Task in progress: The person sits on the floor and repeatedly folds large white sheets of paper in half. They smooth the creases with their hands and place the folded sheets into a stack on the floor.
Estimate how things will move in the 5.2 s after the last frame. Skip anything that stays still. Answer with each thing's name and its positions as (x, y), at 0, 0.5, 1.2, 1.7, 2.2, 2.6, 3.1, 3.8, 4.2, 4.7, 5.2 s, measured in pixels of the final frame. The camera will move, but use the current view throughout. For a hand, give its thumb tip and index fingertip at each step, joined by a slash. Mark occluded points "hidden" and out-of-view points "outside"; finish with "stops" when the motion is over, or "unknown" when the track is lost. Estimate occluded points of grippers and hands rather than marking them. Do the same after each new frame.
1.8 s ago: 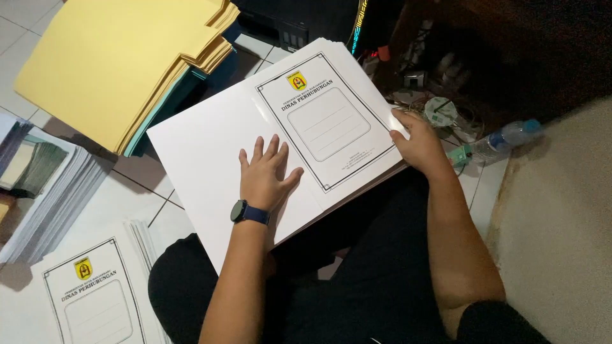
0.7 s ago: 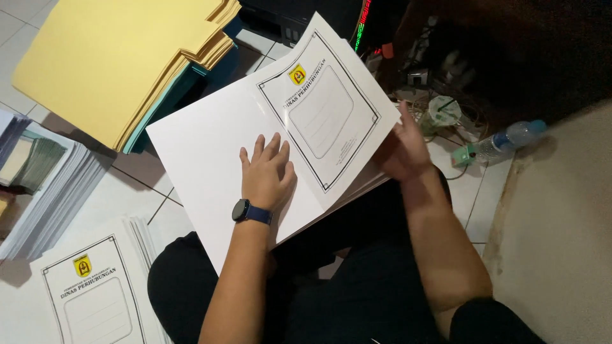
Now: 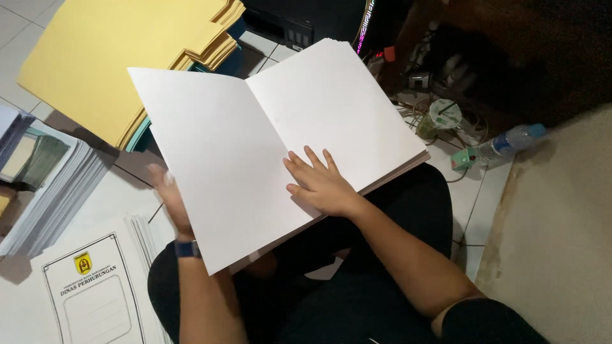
left hand: (171, 168)/(191, 141) (284, 139)/(277, 120) (256, 140)/(254, 119) (260, 139)/(255, 123) (257, 145)/(251, 123) (254, 147)/(245, 122) (255, 142)/(243, 121) (275, 112)/(262, 95) (280, 110)/(266, 93) (315, 183)/(308, 158) (273, 144)/(263, 125)
right hand: (287, 188)/(284, 163) (290, 191)/(286, 169) (270, 148)/(266, 117) (263, 139)/(259, 112) (269, 148)/(264, 120) (239, 102)/(236, 80) (283, 180)/(279, 149) (345, 139)/(360, 116) (345, 138)/(360, 115) (344, 144)/(359, 119) (300, 182)/(290, 158)

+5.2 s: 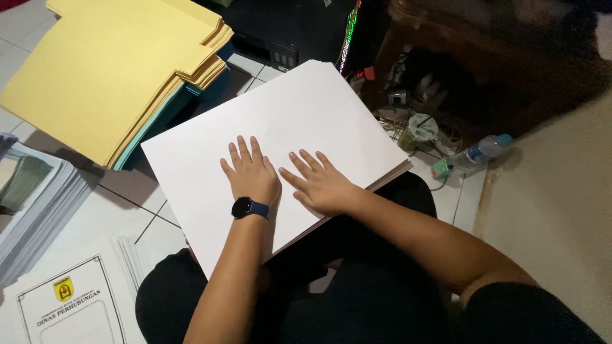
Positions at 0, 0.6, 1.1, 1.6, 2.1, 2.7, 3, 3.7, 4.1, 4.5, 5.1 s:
left hand: (263, 158)/(253, 140) (252, 164)/(241, 145) (254, 158)/(238, 143) (299, 173)/(283, 149) (266, 130)/(246, 115) (264, 123)/(245, 108) (274, 165)/(259, 145) (247, 179)/(236, 153) (250, 180)/(241, 156) (282, 176)/(270, 156) (265, 124)/(255, 108)
right hand: (292, 193)/(281, 171) (246, 125)/(234, 107) (278, 119)/(281, 94) (321, 164)/(338, 133) (320, 159)/(336, 130) (322, 161)/(338, 131) (324, 163)/(337, 135) (241, 135)/(238, 114) (271, 97)/(277, 76) (331, 134)/(344, 115) (313, 169)/(324, 143)

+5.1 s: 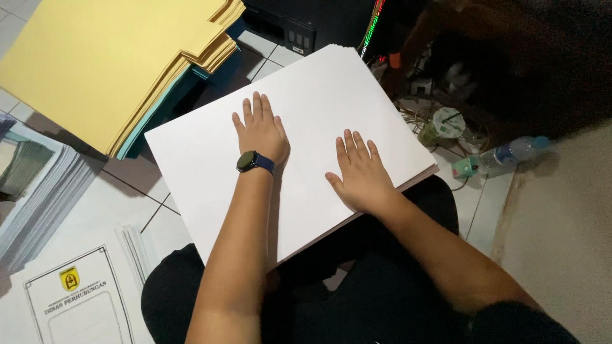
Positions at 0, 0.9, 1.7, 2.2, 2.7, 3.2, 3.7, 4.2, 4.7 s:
left hand: (276, 118)/(266, 99) (255, 170)/(256, 146) (302, 181)/(297, 158) (285, 170)/(283, 149) (264, 170)/(266, 147) stops
right hand: (327, 172)/(340, 143) (299, 198)/(286, 169) (324, 115)/(340, 88) (305, 204)/(307, 171) (286, 200)/(285, 169) (283, 207)/(285, 174) (279, 202)/(281, 168) (274, 186)/(272, 153) (273, 183)/(270, 150)

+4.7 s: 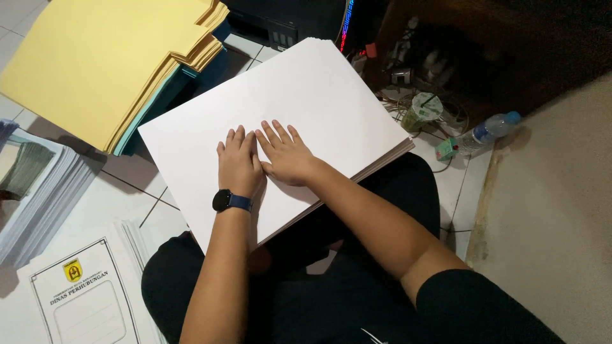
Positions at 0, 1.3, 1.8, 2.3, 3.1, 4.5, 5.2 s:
white printed paper folder: (274, 145) (283, 155) (283, 143) (284, 141) (315, 121) stops
white printed paper folder: (83, 299) (83, 299) (83, 299) (83, 299) (97, 315) (118, 205) (323, 112)
left hand: (252, 155)/(253, 133) (249, 93)/(242, 78) (300, 184)/(293, 159) (269, 242)/(256, 212) outside (101, 322)/(80, 327) (294, 156)/(272, 127)
right hand: (261, 163)/(258, 133) (323, 128)/(334, 106) (322, 134)/(331, 112) (259, 207)/(270, 172) outside (215, 194)/(210, 164) (378, 119)/(371, 95)

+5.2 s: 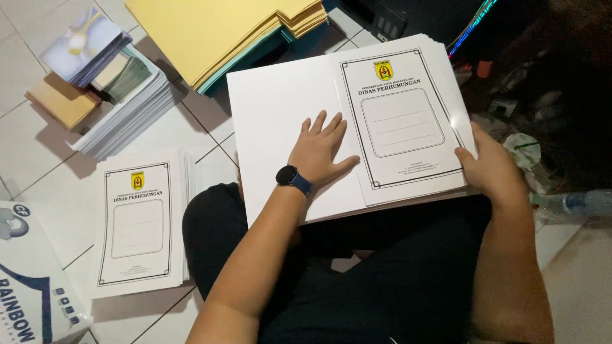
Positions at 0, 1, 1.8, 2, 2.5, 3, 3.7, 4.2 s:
white printed paper folder: (402, 122) (404, 121) (344, 142) (350, 139) (347, 134) (357, 131) (361, 134) (350, 133)
left hand: (358, 158)/(346, 121) (364, 163)/(350, 124) (196, 119)/(223, 112) (274, 123)/(257, 102) (321, 129)/(319, 110) (315, 133)/(318, 111) (320, 135)/(319, 110) (345, 148)/(331, 115)
right hand: (461, 151)/(463, 123) (478, 128)/(471, 111) (345, 179)/(350, 151) (344, 182)/(349, 151) (340, 160)/(341, 134) (329, 115)/(329, 91) (321, 89)/(324, 64) (394, 121)/(413, 96)

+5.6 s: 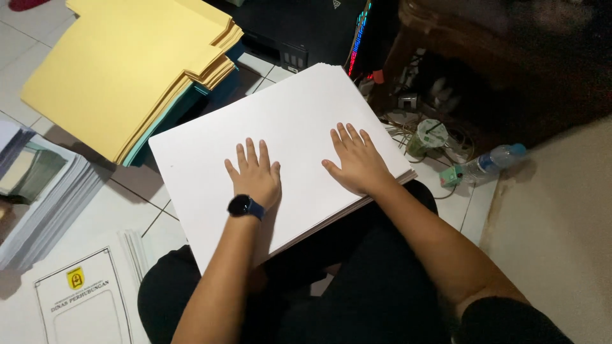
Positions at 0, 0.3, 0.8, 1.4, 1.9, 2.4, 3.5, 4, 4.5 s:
left hand: (274, 159)/(260, 141) (259, 175)/(254, 151) (250, 180)/(238, 156) (261, 173)/(243, 156) (300, 186)/(284, 166) (268, 118)/(249, 107) (274, 208)/(258, 187) (274, 208)/(258, 186) (269, 182)/(256, 174)
right hand: (323, 160)/(333, 134) (300, 197)/(299, 165) (239, 129)/(238, 109) (316, 141)/(329, 117) (326, 160)/(337, 137) (328, 156)/(338, 134) (266, 183)/(259, 159) (235, 127)/(238, 105) (308, 217)/(297, 191)

